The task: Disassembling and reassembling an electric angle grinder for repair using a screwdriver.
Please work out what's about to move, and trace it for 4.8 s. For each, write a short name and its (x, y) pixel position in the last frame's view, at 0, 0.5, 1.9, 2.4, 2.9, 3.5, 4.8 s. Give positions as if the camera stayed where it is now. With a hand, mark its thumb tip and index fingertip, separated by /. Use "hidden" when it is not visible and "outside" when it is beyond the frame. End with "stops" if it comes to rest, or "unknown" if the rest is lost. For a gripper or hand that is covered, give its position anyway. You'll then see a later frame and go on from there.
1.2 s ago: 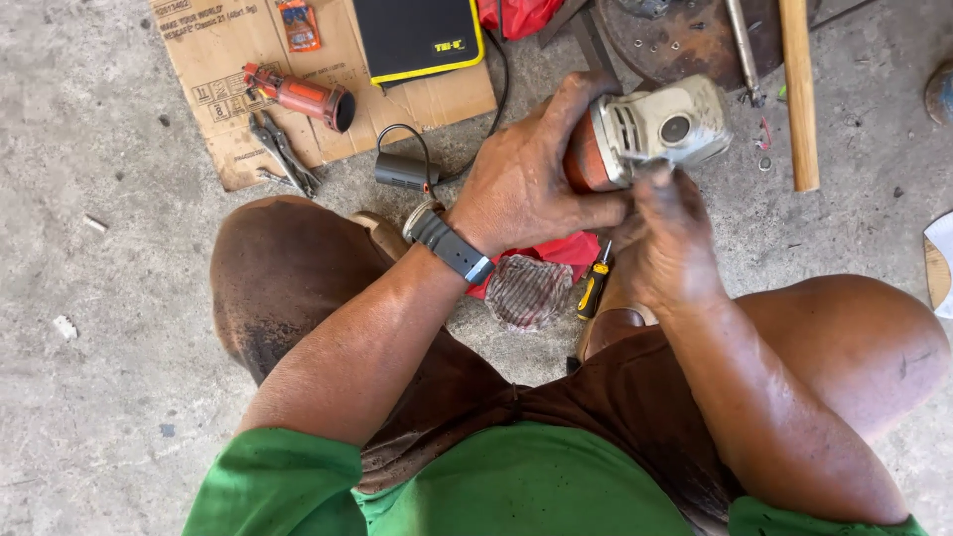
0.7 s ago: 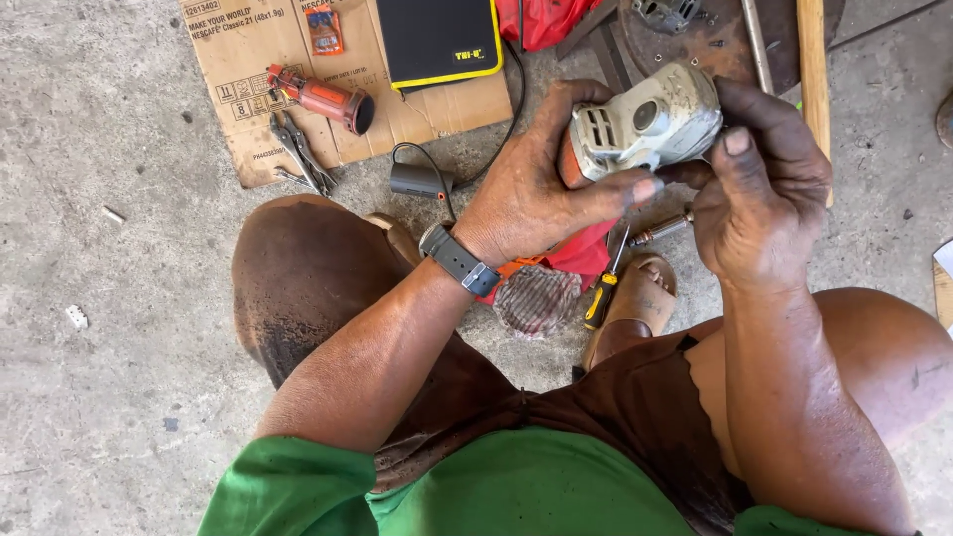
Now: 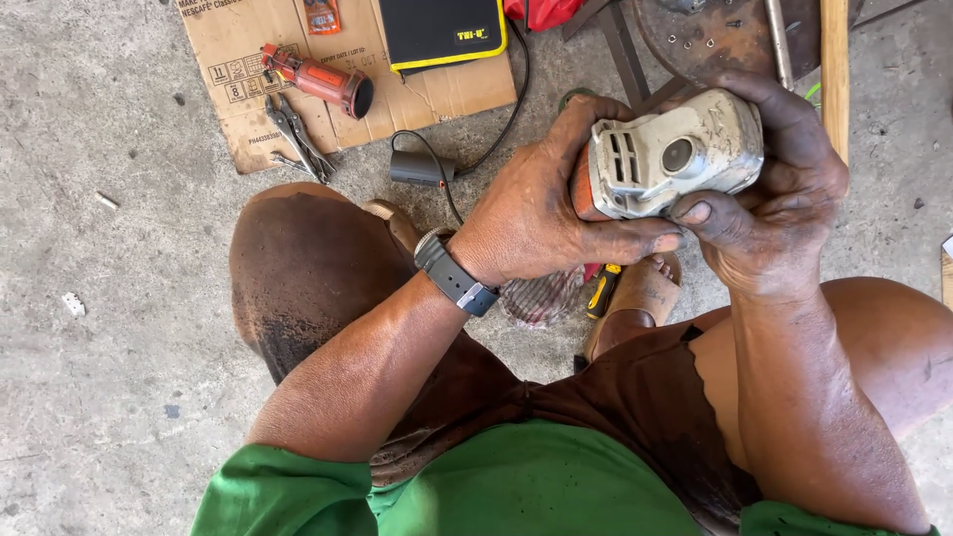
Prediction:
orange angle grinder with silver gear head: (640, 164) (614, 173) (593, 210) (591, 214) (582, 223) (580, 226) (587, 236)
left hand: (665, 244)/(626, 135) (641, 228)/(624, 131) (612, 227)/(610, 152) (596, 187)/(602, 158) (580, 176)/(592, 143) (607, 194)/(621, 152) (579, 186)/(616, 144)
right hand: (689, 212)/(728, 83) (750, 176)/(752, 120) (687, 200)/(706, 191) (699, 182)/(682, 206) (691, 182)/(686, 193) (682, 184)/(679, 185) (634, 204)/(674, 138)

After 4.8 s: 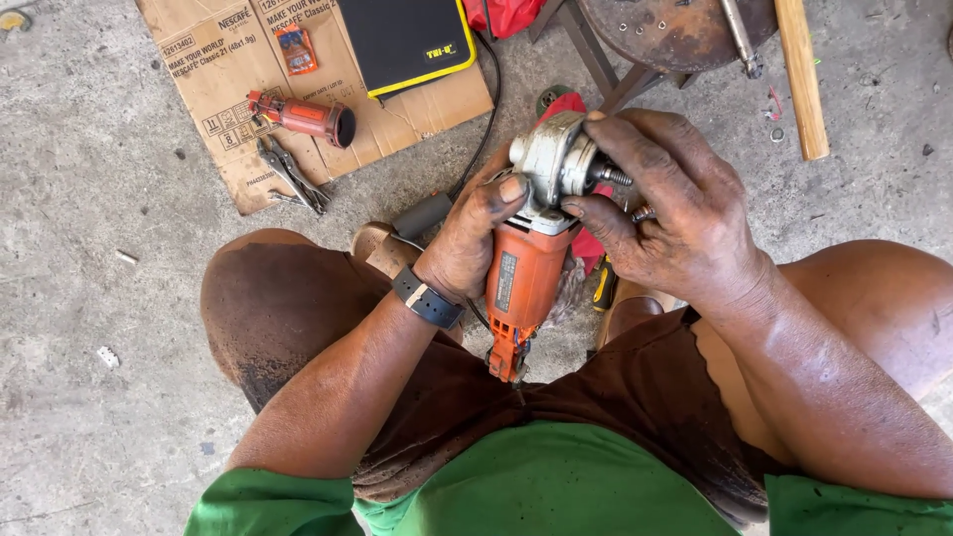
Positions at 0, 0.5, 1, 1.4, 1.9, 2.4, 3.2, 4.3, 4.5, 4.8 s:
orange angle grinder with silver gear head: (536, 231) (526, 251) (514, 262) (524, 261) (532, 261) (529, 233) (494, 222) (538, 309) stops
left hand: (519, 185)/(559, 139) (477, 185)/(577, 208) (463, 196)/(555, 197) (481, 202)/(530, 202) (504, 214)/(567, 164) (483, 181)/(546, 158) (458, 183)/(482, 101) (558, 241)/(594, 203) (564, 254)/(594, 219) (571, 260)/(593, 226)
right hand: (572, 194)/(596, 126) (572, 237)/(626, 120) (565, 252)/(620, 157) (549, 233)/(601, 156) (549, 232)/(618, 183) (593, 201)/(611, 158) (508, 330)/(517, 284) (592, 257)/(605, 238) (585, 265)/(608, 245) (566, 328)/(572, 203)

